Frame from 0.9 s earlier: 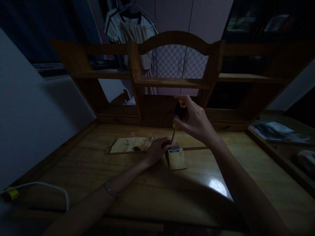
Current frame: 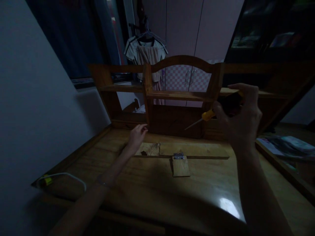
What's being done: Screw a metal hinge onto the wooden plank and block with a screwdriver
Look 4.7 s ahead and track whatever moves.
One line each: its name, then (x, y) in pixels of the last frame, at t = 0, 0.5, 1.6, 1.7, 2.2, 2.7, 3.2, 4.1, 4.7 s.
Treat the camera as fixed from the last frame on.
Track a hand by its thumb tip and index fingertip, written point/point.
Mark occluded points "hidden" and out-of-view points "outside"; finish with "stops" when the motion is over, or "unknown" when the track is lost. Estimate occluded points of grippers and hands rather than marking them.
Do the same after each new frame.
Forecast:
yellow and black screwdriver: (219, 110) (234, 110) (192, 131) (192, 132) (191, 133) (192, 131) (189, 132) stops
right hand: (218, 106)/(229, 88) (236, 103)/(247, 85) (190, 129)/(193, 121) (189, 130)/(193, 122) (189, 131)/(192, 123) (188, 127)/(194, 121) (186, 128)/(186, 120) (186, 131)/(182, 118) (186, 129)/(183, 118)

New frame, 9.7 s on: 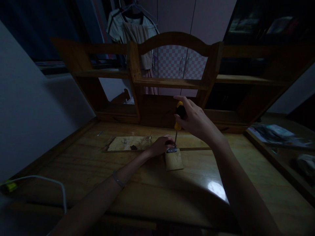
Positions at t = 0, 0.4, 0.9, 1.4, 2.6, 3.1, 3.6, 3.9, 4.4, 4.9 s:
right hand: (178, 116)/(174, 100) (175, 117)/(173, 103) (177, 119)/(174, 105) (178, 120)/(173, 104) (179, 118)/(178, 106) (179, 116)/(175, 104) (178, 116)/(174, 104) stops

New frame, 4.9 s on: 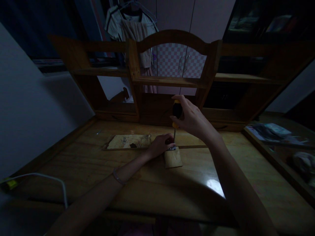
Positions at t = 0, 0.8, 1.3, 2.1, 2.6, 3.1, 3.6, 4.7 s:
yellow and black screwdriver: (176, 119) (180, 118) (180, 117) (183, 114) (190, 106) (210, 97) (214, 97) (178, 123)
small metal screw: (174, 144) (175, 144) (175, 143) (174, 141) (168, 129) hidden hidden hidden
left hand: (176, 145)/(175, 142) (176, 145)/(175, 142) (177, 144)/(175, 141) (175, 141)/(175, 139) (167, 128)/(166, 129) (101, 130)/(101, 130) (112, 119)/(112, 122) (169, 150)/(168, 148)
right hand: (176, 117)/(173, 100) (179, 116)/(174, 99) (180, 115)/(174, 98) (183, 111)/(179, 94) (190, 104)/(193, 83) (207, 97)/(219, 69) (210, 96)/(224, 69) (175, 122)/(179, 112)

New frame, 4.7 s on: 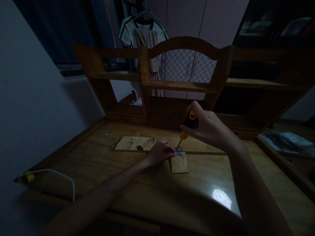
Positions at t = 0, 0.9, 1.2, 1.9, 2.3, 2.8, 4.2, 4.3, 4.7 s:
yellow and black screwdriver: (188, 128) (184, 128) (184, 128) (182, 129) (182, 129) (182, 130) (184, 133) (186, 133) (188, 134)
left hand: (175, 155)/(174, 153) (176, 154)/(174, 152) (177, 154)/(174, 151) (177, 154)/(174, 152) (176, 154)/(175, 152) (175, 153)/(174, 153) (180, 165)/(180, 162) stops
right hand: (184, 127)/(189, 116) (177, 124)/(183, 117) (183, 124)/(180, 111) (180, 124)/(175, 112) (181, 127)/(174, 112) (179, 129)/(176, 115) (180, 129)/(180, 121) (181, 128)/(182, 122) (184, 129)/(183, 124)

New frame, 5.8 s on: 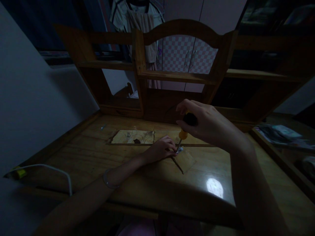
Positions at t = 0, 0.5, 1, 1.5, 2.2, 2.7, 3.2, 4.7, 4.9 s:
yellow and black screwdriver: (186, 128) (185, 128) (184, 129) (184, 129) (189, 125) (218, 95) (235, 93) (195, 123) (195, 123)
small metal screw: hidden hidden (176, 151) (176, 150) (177, 149) (164, 127) hidden hidden hidden
left hand: (178, 156)/(177, 154) (179, 156)/(175, 154) (179, 159)/(176, 154) (178, 157)/(176, 157) (178, 152)/(176, 153) (162, 127)/(160, 128) (97, 124)/(96, 127) (184, 152)/(182, 149) (184, 153)/(182, 149)
right hand: (183, 123)/(178, 114) (183, 124)/(177, 114) (184, 129)/(174, 114) (185, 129)/(174, 115) (191, 123)/(180, 109) (220, 90)/(224, 70) (231, 88)/(244, 61) (192, 119)/(194, 110) (193, 120)/(194, 111)

